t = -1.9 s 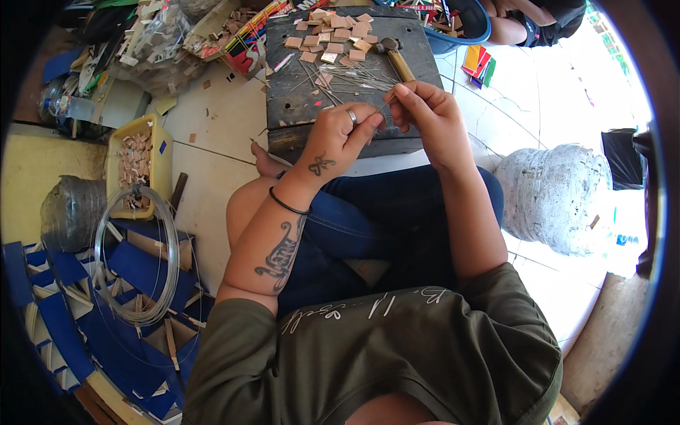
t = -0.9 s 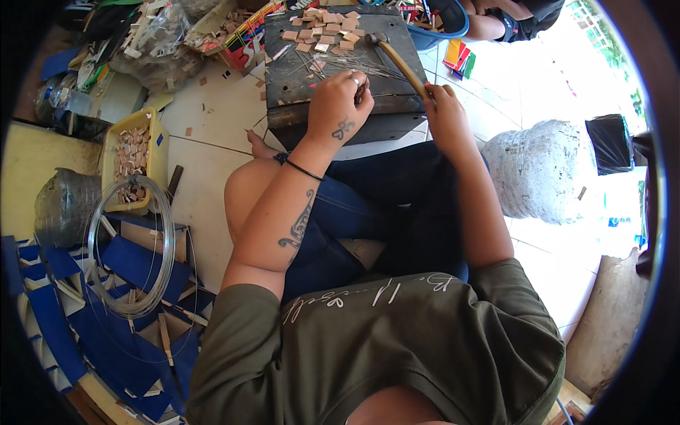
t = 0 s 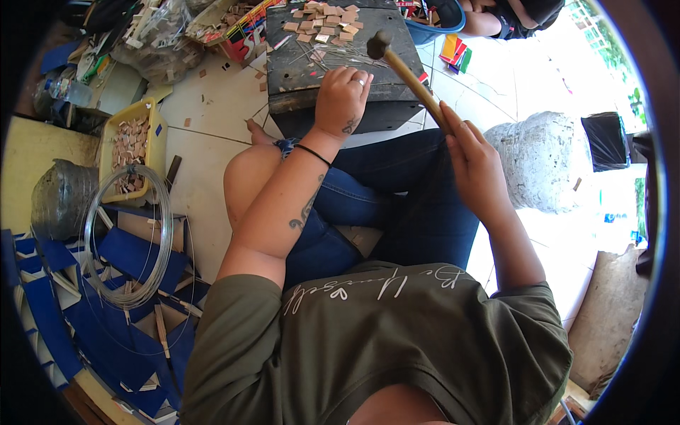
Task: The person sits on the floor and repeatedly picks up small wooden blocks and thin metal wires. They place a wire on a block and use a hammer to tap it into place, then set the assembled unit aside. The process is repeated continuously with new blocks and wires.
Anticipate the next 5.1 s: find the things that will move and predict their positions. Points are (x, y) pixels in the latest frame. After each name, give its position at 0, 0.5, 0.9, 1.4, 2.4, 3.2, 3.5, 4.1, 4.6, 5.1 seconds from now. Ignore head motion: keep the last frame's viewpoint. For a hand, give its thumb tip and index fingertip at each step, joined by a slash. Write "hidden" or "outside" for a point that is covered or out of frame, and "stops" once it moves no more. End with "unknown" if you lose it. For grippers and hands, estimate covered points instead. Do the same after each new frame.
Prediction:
wooden-handled hammer: (413, 83) (421, 79) (413, 87) (419, 80) (397, 40) stops
thin metal wire: hidden hidden hidden hidden hidden hidden (383, 39) (378, 80) stops
left hand: (373, 79)/(366, 81) (370, 79)/(365, 80) (371, 80)/(366, 82) (369, 80)/(365, 81) (180, 110)/(177, 108) (327, 34)/(324, 26) (325, 34)/(324, 28) (364, 91)/(362, 83) stops
right hand: (450, 137)/(443, 101) (450, 134)/(444, 99) (451, 132)/(445, 98) (448, 132)/(443, 99) (396, 69)/(401, 52) (369, 55)/(371, 53) (384, 45)/(381, 40) (380, 74)/(383, 71) (376, 73)/(381, 69) (376, 72)/(379, 67)

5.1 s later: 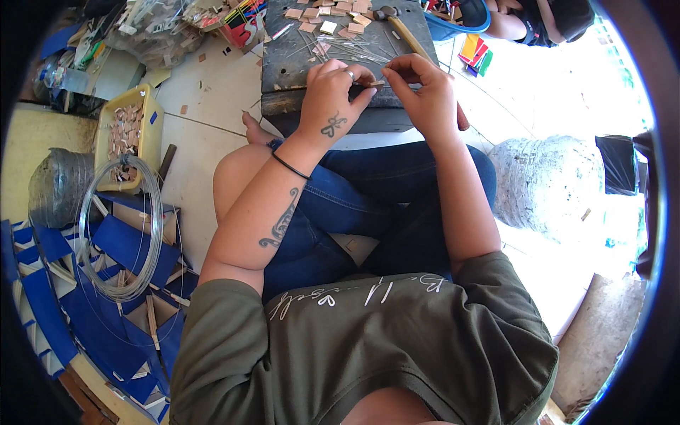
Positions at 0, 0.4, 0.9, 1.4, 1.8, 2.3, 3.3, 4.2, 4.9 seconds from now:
wooden-handled hammer: (412, 44) (412, 44) (412, 44) (424, 52) (442, 95) (445, 96) (406, 45) stops
thin metal wire: (384, 79) (383, 78) hidden hidden hidden hidden (369, 69) (389, 69) (391, 77)
left hand: (373, 90)/(370, 82) (373, 91)/(371, 82) (382, 82)/(379, 78) (386, 78)/(378, 81) (385, 78)/(378, 81) (385, 81)/(378, 83) (362, 82)/(356, 81) (378, 83)/(368, 86) (379, 83)/(387, 97)
right hand: (386, 72)/(391, 67) (385, 72)/(389, 67) (382, 70)/(386, 66) (446, 86)/(445, 67) (481, 168)/(477, 127) (483, 171)/(479, 132) (376, 68)/(382, 63) (395, 62)/(385, 70) (395, 66)/(394, 75)

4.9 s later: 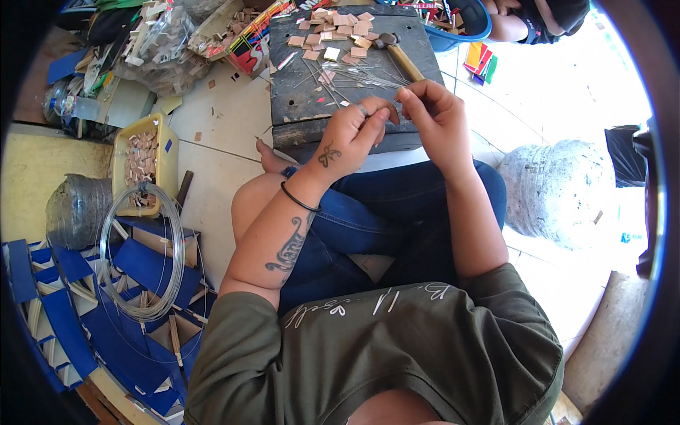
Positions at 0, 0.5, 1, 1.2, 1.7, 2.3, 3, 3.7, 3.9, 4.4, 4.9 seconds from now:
small wooden block: hidden hidden hidden hidden (360, 122) (363, 115) (377, 117) stops
thin metal wire: (396, 103) (399, 106) (391, 100) (399, 90) (400, 89) (401, 87) (392, 94) (383, 108) stops
left hand: (385, 110)/(394, 122) (385, 115)/(395, 124) (386, 108)/(392, 109) (383, 112)/(387, 106) (369, 116)/(368, 94) (371, 119)/(373, 100) (381, 122)/(378, 111) (380, 121)/(370, 111) stops
right hand: (399, 92)/(399, 100) (402, 92)/(399, 104) (398, 93)/(396, 95) (403, 87)/(402, 85) (399, 94)/(402, 89) (404, 86)/(407, 85) (395, 93)/(400, 88) (386, 104)/(390, 97) (385, 104)/(390, 98) (390, 101)/(393, 96) (384, 106)/(390, 100)

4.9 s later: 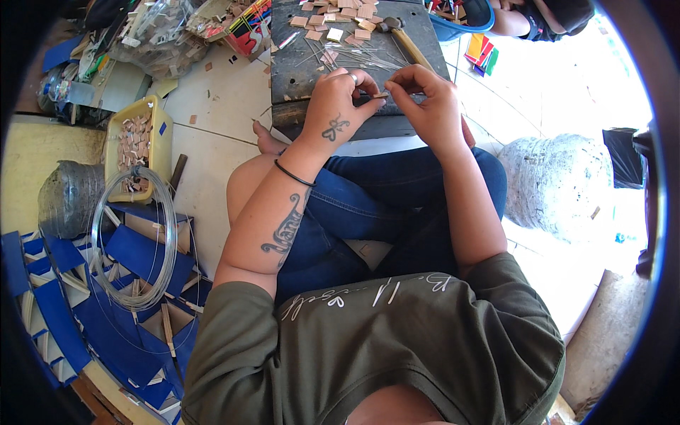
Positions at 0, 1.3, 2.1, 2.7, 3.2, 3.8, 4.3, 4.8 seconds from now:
wooden-handled hammer: (414, 51) (423, 65) (445, 113) (441, 118) (441, 116) (435, 114) (436, 55) (421, 41)
left hand: (384, 103)/(373, 93) (386, 87)/(376, 89) (388, 90)/(376, 92) (387, 90)/(376, 93) (389, 89)/(376, 92) (385, 92)/(374, 94) (248, 55)/(254, 57) (134, 139)/(127, 137)
right hand: (388, 87)/(393, 82) (431, 95)/(449, 76) (475, 175)/(474, 133) (475, 176)/(472, 134) (474, 176)/(473, 133) (467, 178)/(463, 134) (448, 87)/(450, 63) (383, 66)/(384, 60)

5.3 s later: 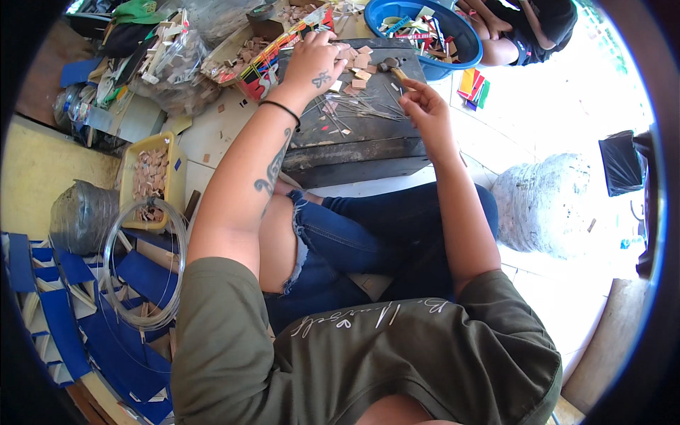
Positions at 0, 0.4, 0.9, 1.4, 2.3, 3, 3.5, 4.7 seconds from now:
wooden-handled hammer: (403, 78) (403, 78) (403, 78) (403, 78) (403, 78) (433, 138) (430, 140) (435, 137)
small wooden block: hidden (345, 61) (371, 142) (372, 141) hidden hidden hidden hidden
thin metal wire: (399, 90) (379, 111) (389, 114) (377, 135) (377, 124) hidden hidden hidden
left hand: (344, 63)/(342, 49) (346, 68)/(346, 57) (371, 148)/(366, 139) (372, 146)/(367, 140) (376, 135)/(373, 135) stops
right hand: (400, 98)/(397, 92) (389, 116)/(386, 107) (391, 121)/(392, 110) (380, 130)/(384, 123) (388, 123)/(397, 110) (467, 200)/(459, 163) (469, 209)/(459, 173) (467, 207)/(463, 174)

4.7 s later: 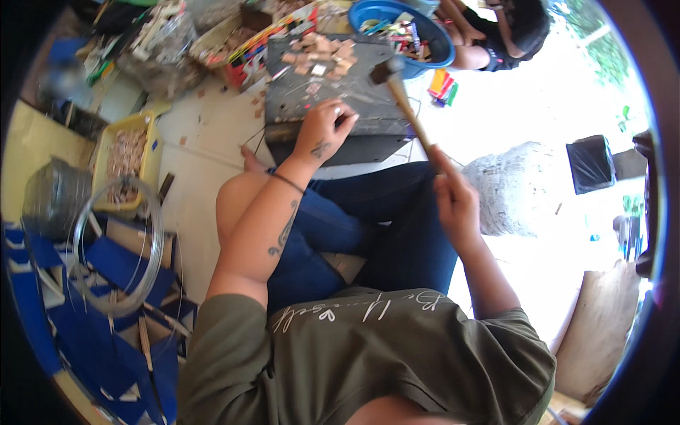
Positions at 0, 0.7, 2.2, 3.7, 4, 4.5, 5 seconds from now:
wooden-handled hammer: (409, 114) (387, 88) (383, 78) (383, 78) (383, 78) (390, 88) (396, 105)
thin metal wire: hidden hidden (370, 75) (353, 117) (349, 117) hidden hidden
left hand: (354, 116)/(349, 116) (245, 90)/(245, 93) (322, 54)/(321, 47) (345, 126)/(341, 116) (347, 125)/(343, 116) (352, 114)/(347, 116) (354, 114)/(350, 116)
right hand: (438, 178)/(435, 146) (387, 119)/(395, 97) (373, 85)/(370, 79) (356, 111)/(360, 108) (352, 112)/(355, 107) (400, 114)/(412, 94) (435, 158)/(429, 127)

